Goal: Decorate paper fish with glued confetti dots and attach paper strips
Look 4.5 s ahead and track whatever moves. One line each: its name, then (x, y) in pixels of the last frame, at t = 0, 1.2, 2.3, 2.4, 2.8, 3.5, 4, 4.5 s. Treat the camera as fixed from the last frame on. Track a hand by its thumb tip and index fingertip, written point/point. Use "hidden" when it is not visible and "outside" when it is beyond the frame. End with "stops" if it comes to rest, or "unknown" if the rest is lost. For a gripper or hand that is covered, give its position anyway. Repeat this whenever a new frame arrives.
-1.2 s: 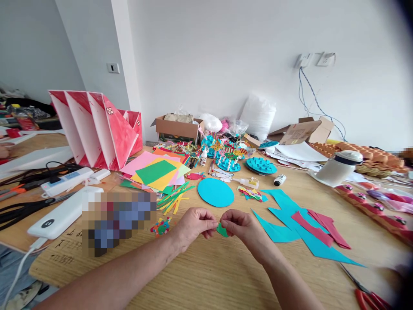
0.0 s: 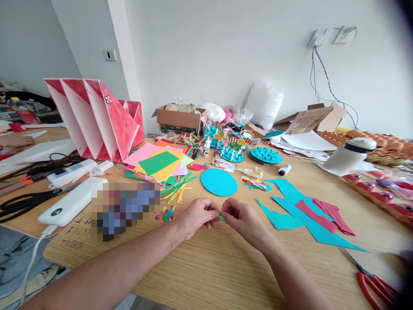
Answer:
right hand: (223, 214)/(224, 218) (232, 215)/(231, 219) (228, 211)/(227, 214) stops

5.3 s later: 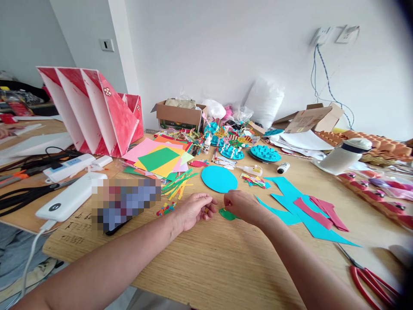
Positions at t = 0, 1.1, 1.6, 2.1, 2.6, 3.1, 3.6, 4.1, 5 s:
red confetti dot: hidden hidden hidden hidden hidden hidden hidden (194, 184) (200, 195)
left hand: (215, 198)/(215, 204) (189, 179)/(192, 179) (179, 175)/(182, 174) (174, 172)/(176, 170) (174, 175)/(177, 173) (178, 177)/(181, 176) (182, 181)/(185, 182) (195, 186)/(195, 191) (197, 196)/(198, 199)
right hand: (230, 205)/(227, 208) (195, 214)/(189, 218) (173, 213)/(168, 212) (171, 211)/(164, 212) (177, 202)/(174, 202) (174, 200)/(175, 202) (188, 184)/(188, 189) (193, 183)/(195, 188) (205, 194)/(202, 200)

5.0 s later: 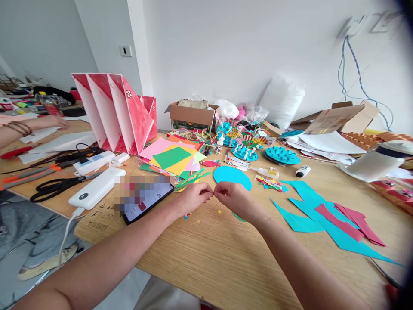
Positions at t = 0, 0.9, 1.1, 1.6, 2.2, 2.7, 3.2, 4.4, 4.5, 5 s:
red confetti dot: (214, 194) (232, 201) (239, 208) hidden hidden hidden (239, 211) hidden hidden hidden
left hand: (211, 194)/(212, 198) (213, 200)/(216, 204) (215, 203)/(217, 208) (212, 202)/(215, 208) (211, 202)/(215, 207) (211, 202)/(214, 208) (211, 202)/(214, 207) (221, 216)/(236, 214) (221, 215)/(236, 214) (219, 209)/(235, 208)
right hand: (219, 193)/(216, 199) (236, 200)/(233, 204) (245, 207)/(243, 211) (243, 208)/(242, 214) (243, 207)/(243, 213) (244, 208)/(242, 212) (243, 207)/(241, 211) (246, 208)/(240, 213) (245, 209)/(240, 213) (247, 203)/(241, 207)

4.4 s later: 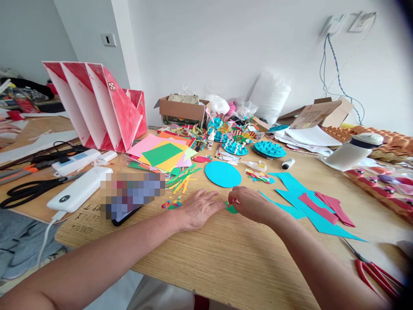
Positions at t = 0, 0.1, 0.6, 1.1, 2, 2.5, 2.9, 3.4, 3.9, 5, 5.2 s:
left hand: (212, 210)/(226, 207) (212, 209)/(226, 208) (210, 204)/(225, 202) (168, 190)/(170, 195) (162, 202)/(164, 206) (168, 199)/(170, 205) (173, 201)/(172, 205) (174, 199)/(170, 204) (177, 198)/(180, 202) (180, 200)/(181, 200) (178, 202)/(181, 202)
right hand: (236, 201)/(231, 206) (235, 202)/(230, 206) (236, 196)/(231, 200) (238, 217)/(232, 222) (247, 262)/(244, 276) unknown

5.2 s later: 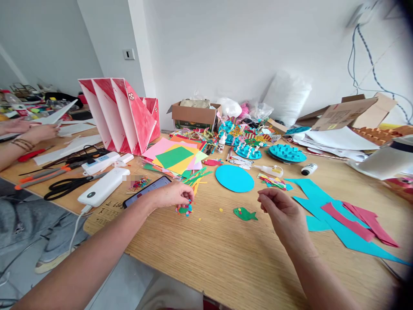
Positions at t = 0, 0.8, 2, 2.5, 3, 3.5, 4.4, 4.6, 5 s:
left hand: (188, 204)/(191, 204) (193, 207)/(200, 208) (191, 197)/(195, 201) (194, 193)/(194, 196) (202, 187)/(202, 189) (198, 185)/(198, 187) stops
right hand: (260, 196)/(258, 196) (203, 208)/(202, 207) (196, 211)/(194, 212) (205, 209)/(199, 212) (194, 211)/(192, 215) (195, 211)/(194, 213) (197, 211)/(193, 215) (196, 212)/(193, 216) (200, 208)/(198, 212)

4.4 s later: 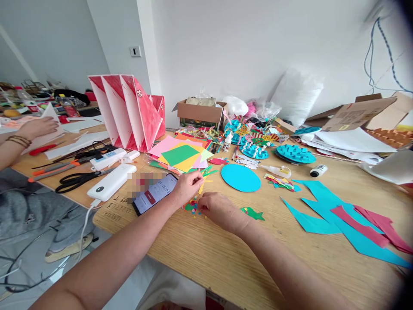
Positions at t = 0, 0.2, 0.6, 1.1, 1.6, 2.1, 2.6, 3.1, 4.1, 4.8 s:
red confetti dot: hidden hidden hidden (213, 191) (209, 194) (210, 195) (211, 196) (225, 200) (252, 213) (248, 212)
left hand: (202, 181)/(202, 185) (202, 182)/(202, 184) (204, 184)/(204, 186) (213, 194)/(212, 196) (207, 192)/(207, 195) (205, 195)/(207, 197) (208, 197)/(209, 199) (212, 198)/(210, 200) (234, 215)/(239, 219) (239, 217)/(243, 219)
right hand: (203, 209)/(199, 212) (202, 210)/(198, 214) (206, 206)/(204, 210) (213, 190)/(215, 196) (215, 198)/(210, 200) (217, 199)/(213, 203) (215, 197)/(212, 202) (230, 202)/(228, 206) (257, 213)/(255, 220) (254, 213)/(251, 218)

